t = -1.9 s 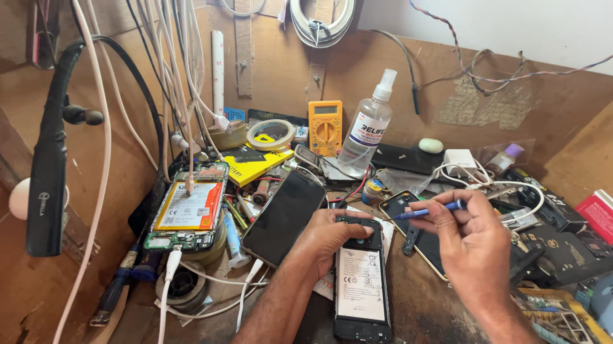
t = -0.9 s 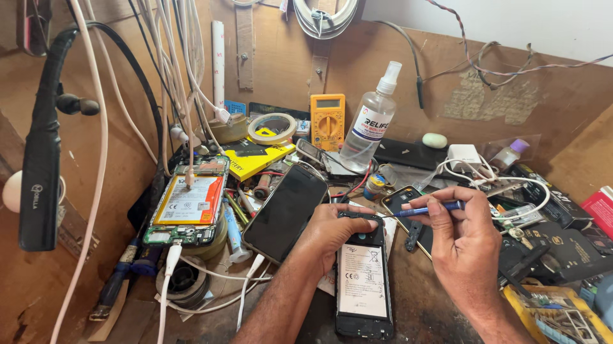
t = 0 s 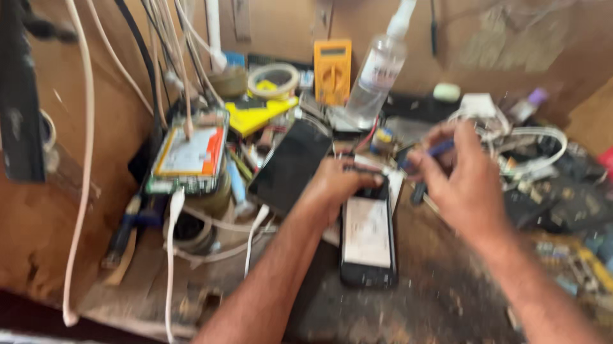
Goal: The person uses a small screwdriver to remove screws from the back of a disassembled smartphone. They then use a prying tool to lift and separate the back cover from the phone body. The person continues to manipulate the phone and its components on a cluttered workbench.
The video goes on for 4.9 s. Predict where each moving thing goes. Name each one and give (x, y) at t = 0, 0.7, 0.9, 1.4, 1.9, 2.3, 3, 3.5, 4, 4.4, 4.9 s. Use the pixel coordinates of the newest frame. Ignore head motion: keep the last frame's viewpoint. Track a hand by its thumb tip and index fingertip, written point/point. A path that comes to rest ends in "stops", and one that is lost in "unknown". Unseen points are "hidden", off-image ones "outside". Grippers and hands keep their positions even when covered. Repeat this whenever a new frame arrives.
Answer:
small blue screwdriver: (427, 156) (417, 151) (412, 153) (411, 151) (412, 154) (418, 154) (427, 160) (426, 162) (427, 163) (419, 163) (414, 157)
right hand: (417, 154)/(430, 144) (404, 152)/(424, 142) (402, 152)/(418, 142) (399, 151)/(414, 135) (397, 152)/(418, 140) (407, 152)/(423, 140) (419, 156)/(433, 146) (416, 159)/(432, 149) (415, 161)/(431, 151) (404, 161)/(426, 156) (399, 156)/(422, 152)

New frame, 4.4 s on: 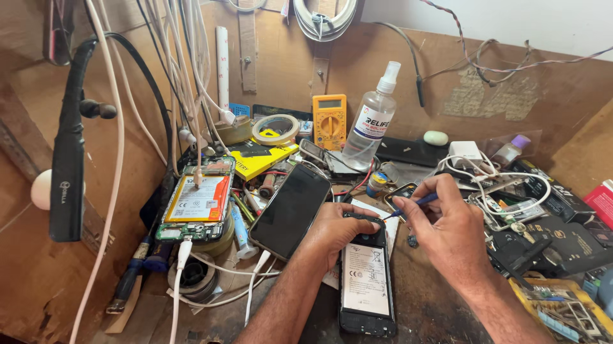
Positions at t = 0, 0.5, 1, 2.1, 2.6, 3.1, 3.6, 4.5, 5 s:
small blue screwdriver: (413, 205) (408, 199) (405, 197) (405, 198) (407, 197) (407, 197) (448, 179) (435, 216) (437, 247)
right hand: (399, 203)/(419, 199) (393, 199)/(415, 194) (390, 200)/(405, 186) (391, 200)/(408, 185) (392, 199)/(408, 188) (396, 201)/(407, 184) (446, 168)/(454, 152) (411, 227)/(426, 234) (421, 255)/(437, 251)

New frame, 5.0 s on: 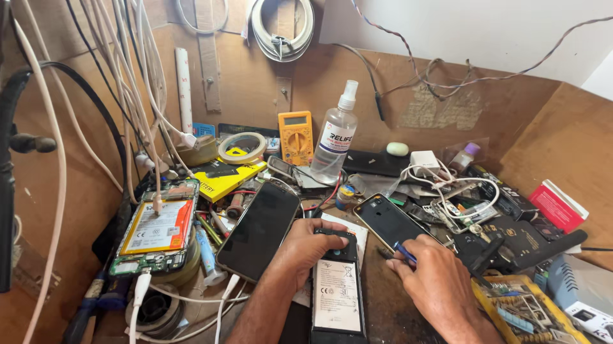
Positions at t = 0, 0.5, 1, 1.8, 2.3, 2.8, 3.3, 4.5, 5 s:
small blue screwdriver: (405, 253) (414, 247) (413, 250) (405, 247) (404, 245) (417, 239) (401, 247) (401, 247) (416, 261)
right hand: (391, 263)/(406, 257) (396, 249)/(405, 248) (396, 253)/(403, 250) (391, 247)/(401, 250) (389, 249)/(398, 245) (398, 243)/(404, 241) (388, 251)/(393, 246) (393, 250)/(401, 249) (399, 263)/(408, 259)

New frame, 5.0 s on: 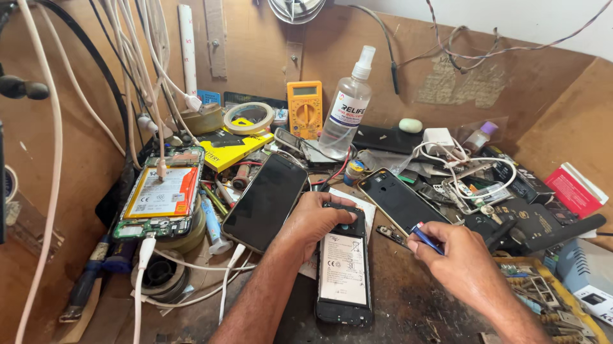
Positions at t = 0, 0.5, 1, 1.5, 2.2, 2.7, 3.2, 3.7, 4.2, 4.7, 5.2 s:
small blue screwdriver: (426, 240) (447, 230) (433, 237) (417, 239) (418, 224) (407, 225) (403, 217) (415, 229) (397, 227) (416, 225) (419, 223)
right hand: (409, 241)/(418, 237) (426, 229)/(437, 228) (418, 238)/(427, 232) (399, 240)/(411, 235) (402, 226)/(411, 226) (391, 230)/(395, 223) (390, 222)/(396, 226) (395, 233)/(402, 229) (385, 230)/(395, 225) (395, 232)/(406, 227) (401, 226)/(404, 222)

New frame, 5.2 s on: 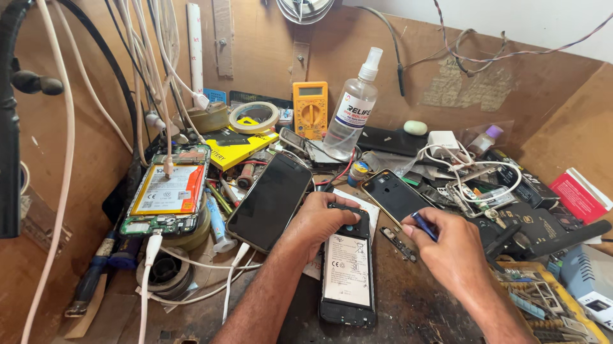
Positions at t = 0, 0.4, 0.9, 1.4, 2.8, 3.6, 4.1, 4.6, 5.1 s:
small blue screwdriver: (425, 226) (410, 226) (403, 226) (400, 226) (427, 250) (417, 249) (394, 196) (373, 195) (372, 198)
small flat black phone part: (397, 244) (391, 236) stops
right hand: (407, 229)/(410, 225) (391, 230)/(403, 227) (395, 228)/(403, 227) (396, 228)/(405, 227) (406, 254)/(414, 255) (399, 250)/(411, 252) (377, 202)/(374, 210) (356, 202)/(358, 205) (354, 206)/(357, 207)

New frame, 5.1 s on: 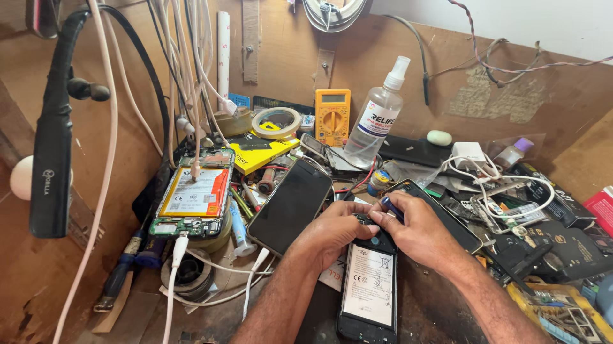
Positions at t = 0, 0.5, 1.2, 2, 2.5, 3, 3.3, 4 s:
small blue screwdriver: (393, 208) (397, 207) (422, 191) (420, 203) (417, 206) stops
right hand: (374, 216)/(377, 217) (377, 215)/(378, 216) (410, 196)/(398, 199) (425, 197)/(429, 183) (421, 200)/(425, 188) stops

